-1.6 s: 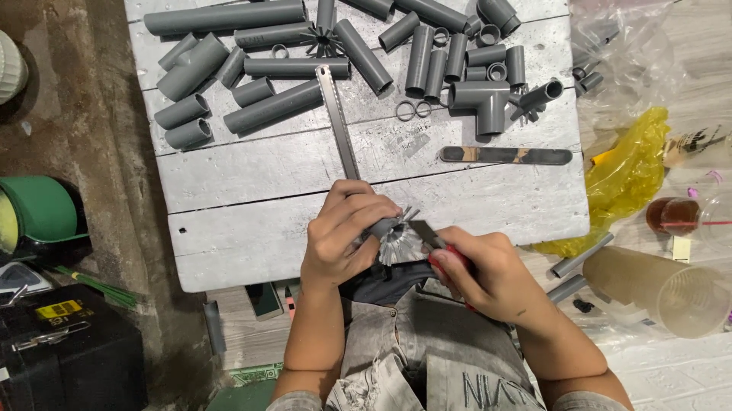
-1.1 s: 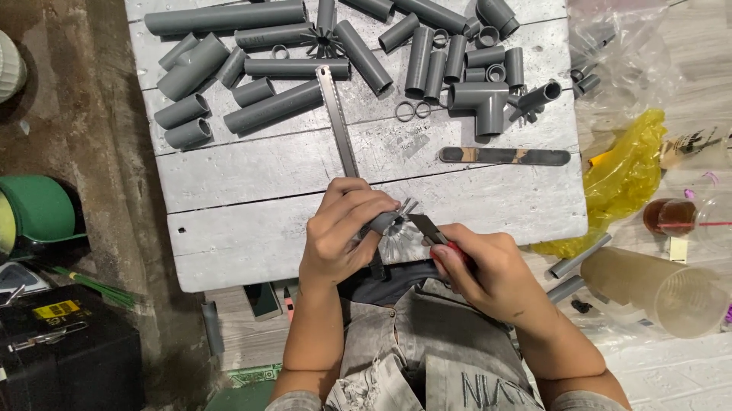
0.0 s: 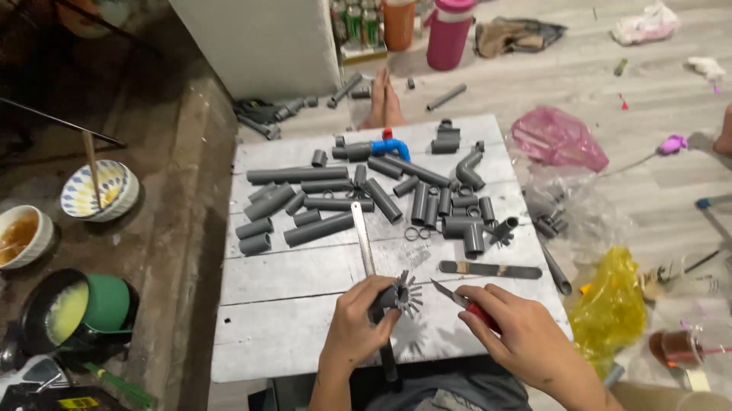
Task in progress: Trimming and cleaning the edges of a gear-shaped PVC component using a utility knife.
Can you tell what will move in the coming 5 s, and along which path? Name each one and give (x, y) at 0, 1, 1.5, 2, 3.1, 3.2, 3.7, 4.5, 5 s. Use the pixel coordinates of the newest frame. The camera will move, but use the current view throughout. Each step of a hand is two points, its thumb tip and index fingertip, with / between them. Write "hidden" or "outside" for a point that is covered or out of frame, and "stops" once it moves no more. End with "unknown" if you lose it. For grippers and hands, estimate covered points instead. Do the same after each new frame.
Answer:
gray gear-shaped PVC pipe piece: (396, 297) (403, 305) (408, 308) (402, 307) (401, 309) (401, 308) (398, 310) (397, 310) (390, 298)
left hand: (399, 308)/(397, 282) (441, 322)/(403, 301) (442, 318)/(403, 309) (436, 318)/(396, 309) (439, 319)/(396, 308) (437, 318)/(395, 310) (440, 327)/(400, 304) (431, 324)/(401, 302) (426, 318)/(393, 287)
right hand: (463, 318)/(458, 295) (509, 314)/(450, 291) (504, 321)/(444, 292) (473, 318)/(433, 292) (498, 322)/(440, 292) (489, 318)/(437, 290) (467, 342)/(444, 294) (457, 340)/(436, 293) (451, 323)/(441, 272)

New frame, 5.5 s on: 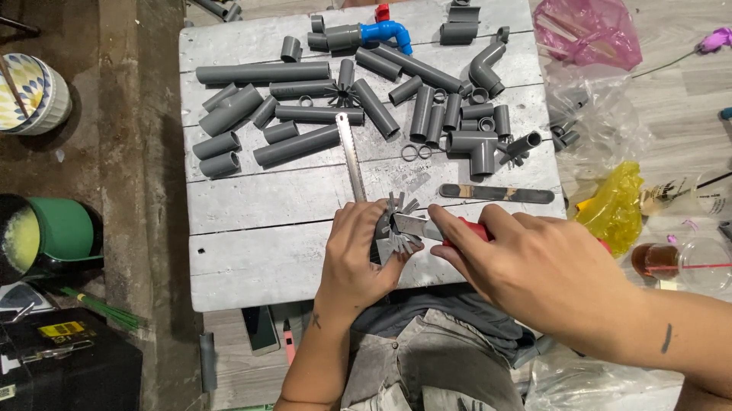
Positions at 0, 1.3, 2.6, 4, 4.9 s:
gray gear-shaped PVC pipe piece: (391, 224) (386, 219) (400, 245) (400, 259) (400, 261)
red utility knife: (480, 233) (484, 231) (488, 242) (481, 255) (481, 256)
left hand: (420, 246)/(389, 208) (380, 228)/(380, 212) (380, 263)/(399, 230) (398, 266)/(404, 267) (395, 273)/(396, 272)
right hand: (444, 260)/(436, 203) (442, 261)/(439, 199) (457, 263)/(458, 226) (451, 278)/(446, 236) (449, 279)/(447, 241)

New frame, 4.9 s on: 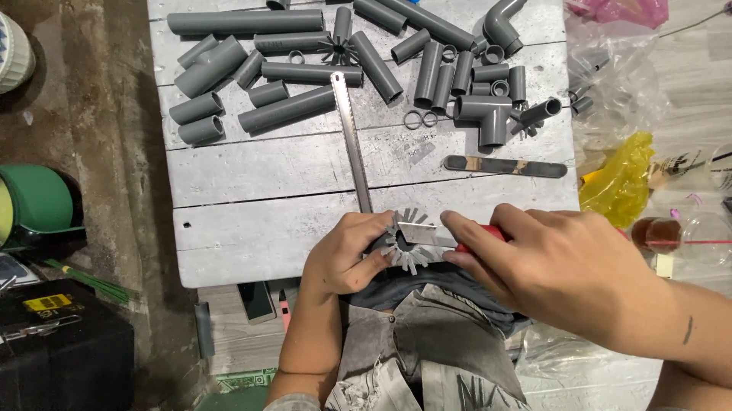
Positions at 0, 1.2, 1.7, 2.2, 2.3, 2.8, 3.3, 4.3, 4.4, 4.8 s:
gray gear-shaped PVC pipe piece: (403, 239) (393, 236) (394, 251) (399, 253) (400, 251) (403, 249) (409, 249) (416, 233) (416, 234) (402, 215)
red utility knife: (492, 236) (493, 234) (489, 250) (487, 250) (489, 249) (491, 247) (477, 238) (456, 241) (454, 240) (484, 214)
left hand: (397, 252)/(397, 250) (382, 244)/(384, 247) (380, 254)/(415, 238) (384, 252)/(407, 257) (385, 247)/(388, 262) (388, 241)/(383, 260) (397, 246)/(396, 260) (412, 235)/(398, 251) (413, 235)/(400, 251) (399, 222)/(411, 203)
right hand: (456, 260)/(455, 219) (457, 255)/(461, 217) (452, 276)/(460, 236) (450, 269)/(458, 238) (452, 270)/(460, 236) (460, 267)/(464, 234) (443, 260)/(452, 208) (450, 229)/(427, 225) (461, 241)/(428, 217) (466, 225)/(448, 169)

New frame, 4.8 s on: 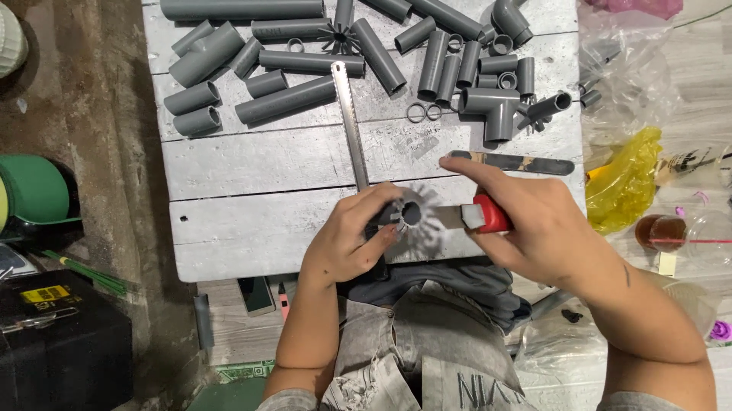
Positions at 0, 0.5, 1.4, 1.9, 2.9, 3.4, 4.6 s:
gray gear-shaped PVC pipe piece: (404, 213) (397, 215) (398, 219) (407, 220) (403, 210) (396, 221) (405, 232)
red utility knife: (488, 213) (503, 255) (503, 238) (477, 221) (477, 213) (522, 212) (478, 244)
left hand: (400, 220)/(413, 201) (402, 231)/(394, 197) (410, 237)/(401, 199) (422, 240)/(413, 200) (414, 225)/(411, 188) (392, 214)/(395, 212) (394, 223)/(400, 213)
right hand: (469, 225)/(452, 167) (488, 276)/(455, 228) (493, 255)/(461, 219) (438, 234)/(429, 223) (451, 224)/(443, 218) (496, 217)/(483, 195) (461, 253)/(459, 220)

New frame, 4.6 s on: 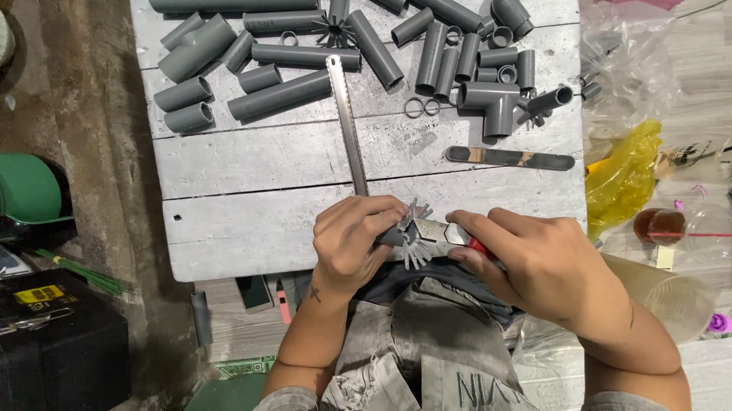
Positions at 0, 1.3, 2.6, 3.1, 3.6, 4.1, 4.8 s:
gray gear-shaped PVC pipe piece: (403, 233) (404, 230) (404, 214) (417, 208) (400, 211) (382, 203) (400, 216)
red utility knife: (477, 244) (463, 238) (458, 217) (462, 208) (487, 174) (489, 184) (495, 176)
left hand: (391, 224)/(397, 213) (408, 210)/(408, 213) (412, 198)/(404, 205) (412, 186)/(412, 196) (411, 195)/(398, 205) (414, 210)/(388, 200) (436, 232)/(407, 233)
right hand: (459, 253)/(457, 220) (428, 222)/(415, 208) (416, 203)/(408, 194) (425, 195)/(423, 196) (471, 169)/(471, 159) (466, 172)/(464, 159) (451, 229)/(450, 183)

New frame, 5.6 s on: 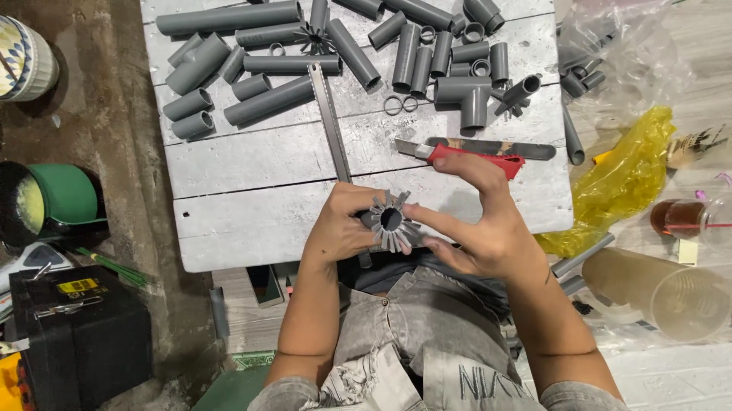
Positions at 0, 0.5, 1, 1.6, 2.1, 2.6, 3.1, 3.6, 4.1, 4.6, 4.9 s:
gray gear-shaped PVC pipe piece: (388, 219) (385, 226) (380, 228) (361, 222) (359, 223) (357, 222) (372, 233) (371, 236) (372, 229) (374, 231) (380, 229)
red utility knife: (463, 159) (463, 159) (452, 159) (438, 215) (442, 213) (430, 230) (436, 230) (435, 233) (448, 221) (447, 235) (450, 230)
left hand: (421, 236)/(398, 230) (413, 244)/(398, 235) (402, 238)/(391, 230) (378, 220)/(376, 228) (371, 216)/(367, 227) (370, 221)/(376, 228) (382, 234)/(387, 229) (384, 240)/(391, 231) (379, 242)/(381, 226) (384, 245)/(386, 227) (383, 245)/(387, 214)
right hand: (423, 237)/(406, 209) (434, 230)/(420, 199) (447, 168)/(453, 148) (436, 224)/(431, 193) (439, 215)/(437, 190) (426, 229)/(417, 208) (437, 231)/(427, 206) (437, 234)/(427, 211) (452, 232)/(446, 202) (450, 245)/(436, 213) (455, 241)/(442, 204)

